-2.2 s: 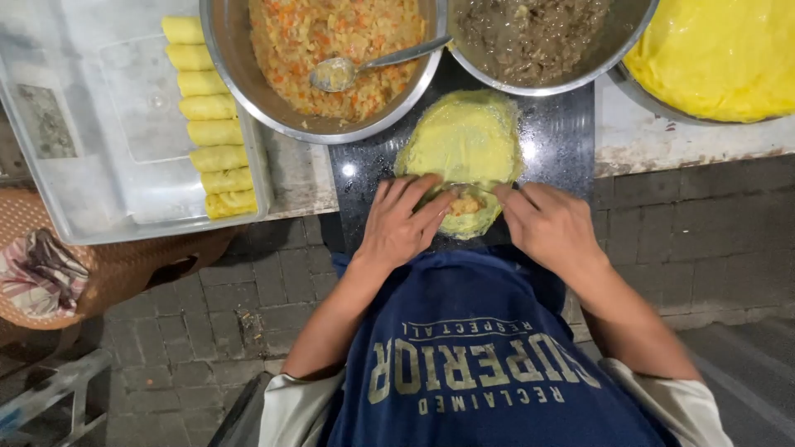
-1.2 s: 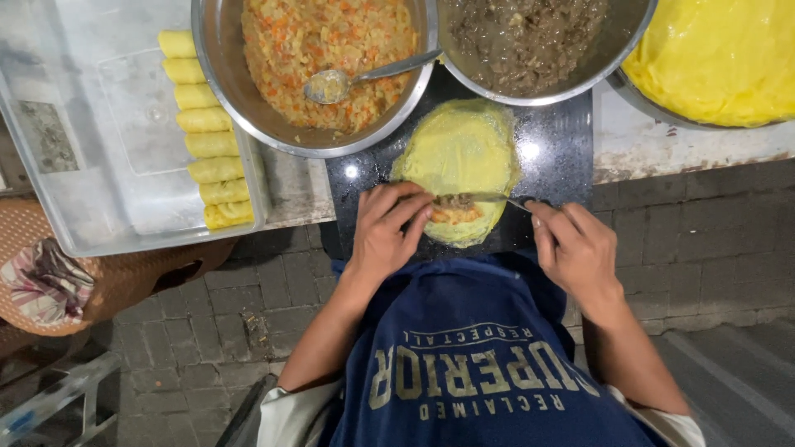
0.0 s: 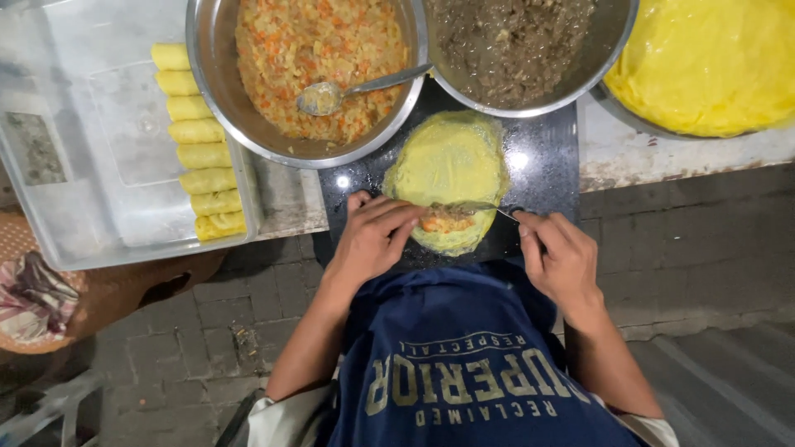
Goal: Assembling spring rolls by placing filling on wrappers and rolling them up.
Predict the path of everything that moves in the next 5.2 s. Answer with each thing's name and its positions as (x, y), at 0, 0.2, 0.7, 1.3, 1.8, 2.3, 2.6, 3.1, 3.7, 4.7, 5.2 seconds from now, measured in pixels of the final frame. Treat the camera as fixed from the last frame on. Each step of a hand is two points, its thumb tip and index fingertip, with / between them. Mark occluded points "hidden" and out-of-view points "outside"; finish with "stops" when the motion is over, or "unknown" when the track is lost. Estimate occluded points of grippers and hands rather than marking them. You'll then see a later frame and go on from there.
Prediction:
yellow spring roll wrapper with meat and vegetable filling: (448, 179) (448, 179) (448, 179) (448, 179) (448, 179) (448, 179) (447, 178) (445, 175) (446, 162) (446, 162) (445, 168)
metal spoon for meat filling: (497, 209) (498, 211) (494, 214) (589, 89) (555, 33) (558, 40) stops
left hand: (415, 218)/(426, 213) (412, 213)/(422, 207) (455, 235)/(451, 209) (423, 248)/(426, 245) (431, 252)/(417, 255) (434, 247)/(430, 249) (439, 247)/(436, 246) (449, 247)/(446, 239) (438, 192)/(436, 187) (439, 218)/(440, 204) (397, 218)/(397, 206)
right hand: (528, 226)/(517, 219) (528, 229)/(519, 222) (522, 233)/(515, 227) (605, 126)/(613, 101) (570, 40)/(572, 42) (475, 235)/(484, 221) (454, 256)/(457, 243) (448, 254)/(459, 235) (462, 192)/(463, 187) (443, 220)/(438, 211) (485, 214)/(487, 203)

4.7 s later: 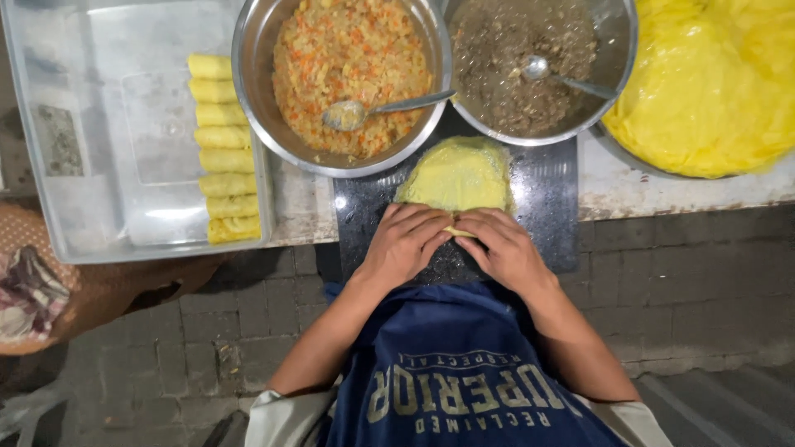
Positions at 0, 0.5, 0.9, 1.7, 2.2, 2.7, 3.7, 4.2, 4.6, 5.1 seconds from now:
yellow spring roll wrapper with meat and vegetable filling: (457, 184) (455, 189) (457, 188) (457, 185) (457, 182) (458, 181) (457, 176) (455, 166) (456, 169) (448, 211)
left hand: (452, 234)/(454, 220) (412, 231)/(413, 220) (411, 227)/(415, 226) (449, 236)/(460, 224) (451, 230)/(466, 208) (446, 219)/(432, 179) (445, 206)/(442, 190) (455, 193)/(445, 163) (444, 194)/(447, 174) (438, 226)/(432, 213)
right hand: (456, 236)/(452, 226) (495, 233)/(498, 223) (513, 230)/(516, 234) (461, 240)/(465, 232) (464, 228)/(465, 208) (480, 225)/(504, 197) (482, 169)/(485, 172) (469, 193)/(466, 177) (470, 188)/(468, 172) (465, 224)/(463, 212)

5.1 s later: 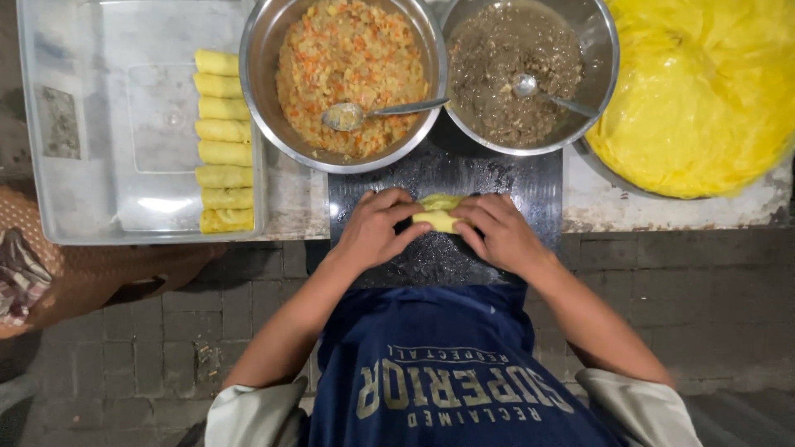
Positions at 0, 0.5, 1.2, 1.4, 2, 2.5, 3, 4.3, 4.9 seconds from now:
yellow spring roll wrapper with meat and vegetable filling: (439, 215) (446, 211) (448, 222) (435, 232) (159, 89) (217, 26) (212, 48) (213, 37) (213, 37)
left hand: (428, 226)/(423, 214) (438, 224)/(439, 202) (436, 225)/(437, 205) (417, 236)/(419, 223) (141, 86)/(174, 87) (203, 33)/(213, 16) (209, 46)/(216, 46) (557, 241)/(562, 222) (639, 166)/(642, 131)
right hand: (454, 226)/(452, 215) (458, 189)/(463, 183) (444, 229)/(441, 211) (438, 243)/(439, 208) (438, 255)/(442, 232) (445, 247)/(447, 229) (442, 244)/(441, 228) (733, 53)/(735, 31) (724, 61)/(714, 56)

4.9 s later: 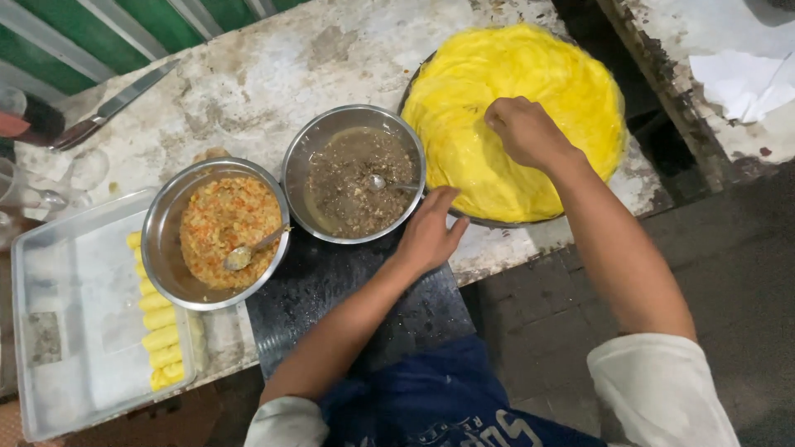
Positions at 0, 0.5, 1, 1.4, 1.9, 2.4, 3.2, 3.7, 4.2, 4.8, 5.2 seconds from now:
thin yellow spring roll wrapper: (484, 171) (484, 171) (501, 175) (505, 179) (506, 189) (446, 246) (306, 352) (336, 319) (345, 315) (342, 308) (342, 308)
left hand: (466, 219)/(460, 191) (475, 155)/(473, 119) (471, 140)/(479, 122) (474, 147)/(480, 151) (492, 173)/(499, 170) (442, 204)/(451, 202) (288, 312)/(298, 306) (328, 272)/(327, 274) (335, 273)/(336, 260) (308, 304)/(305, 276) (240, 336)/(223, 321)
right hand: (491, 122)/(489, 120) (495, 137)/(491, 109) (502, 140)/(502, 137) (510, 151)/(506, 139) (545, 170)/(530, 165) (509, 207)/(498, 196) (348, 324)/(342, 308) (364, 282)/(359, 270) (368, 279)/(364, 266) (378, 273)/(373, 261) (229, 259)/(218, 249)

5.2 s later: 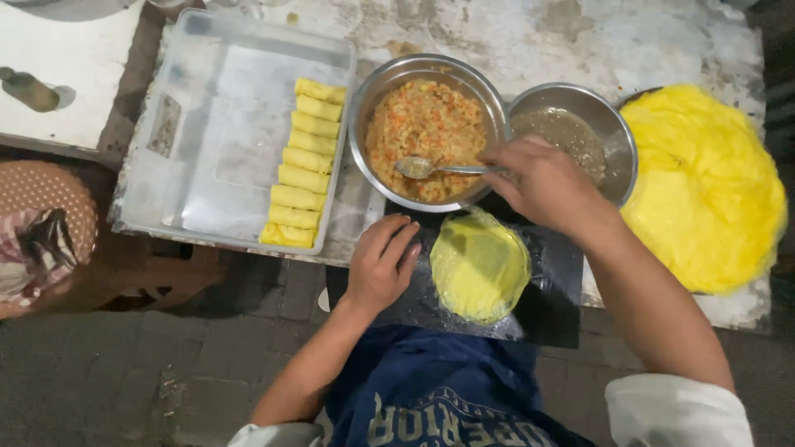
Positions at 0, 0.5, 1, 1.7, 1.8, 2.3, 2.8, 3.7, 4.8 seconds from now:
metal spoon for vegetable filling: (450, 168) (435, 179) (433, 116) (429, 144) (429, 149) (425, 169) (446, 175) (507, 304) (490, 189)
left hand: (418, 245)/(419, 223) (428, 239)/(426, 209) (424, 235)/(427, 207) (421, 233)/(434, 209) (422, 234)/(434, 208) (424, 235)/(436, 209) (430, 243)/(429, 212) (490, 307)/(504, 293) (489, 309)/(492, 285)
right hand: (486, 173)/(480, 158) (436, 183)/(447, 188) (442, 118)/(450, 125) (438, 147)/(428, 143) (436, 150)/(425, 145) (432, 173)/(425, 174) (455, 172)/(441, 169) (530, 315)/(520, 307) (530, 224)/(507, 192)

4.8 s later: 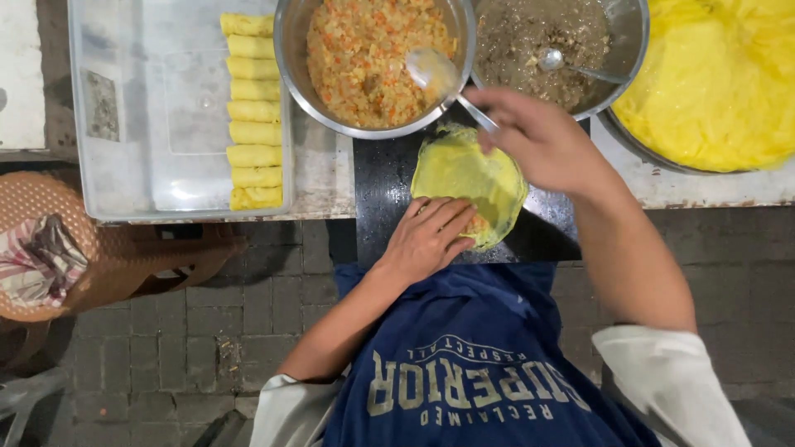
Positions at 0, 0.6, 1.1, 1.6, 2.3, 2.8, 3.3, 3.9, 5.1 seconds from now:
metal spoon for vegetable filling: (458, 98) (410, 89) (420, 66) stops
left hand: (477, 236)/(476, 210) (467, 233)/(462, 209) (462, 233)/(462, 212) (465, 227)/(469, 216) (454, 225)/(460, 206) (467, 228)/(471, 213) (452, 223)/(459, 209) (454, 227)/(455, 217) (453, 229)/(455, 216)
right hand: (500, 131)/(467, 97) (427, 100)/(438, 74) (468, 237)/(467, 217) (476, 231)/(476, 211) (480, 230)/(481, 218) (477, 227)/(477, 220) (486, 225)/(485, 219) (599, 74)/(607, 71) (606, 55)/(608, 73)

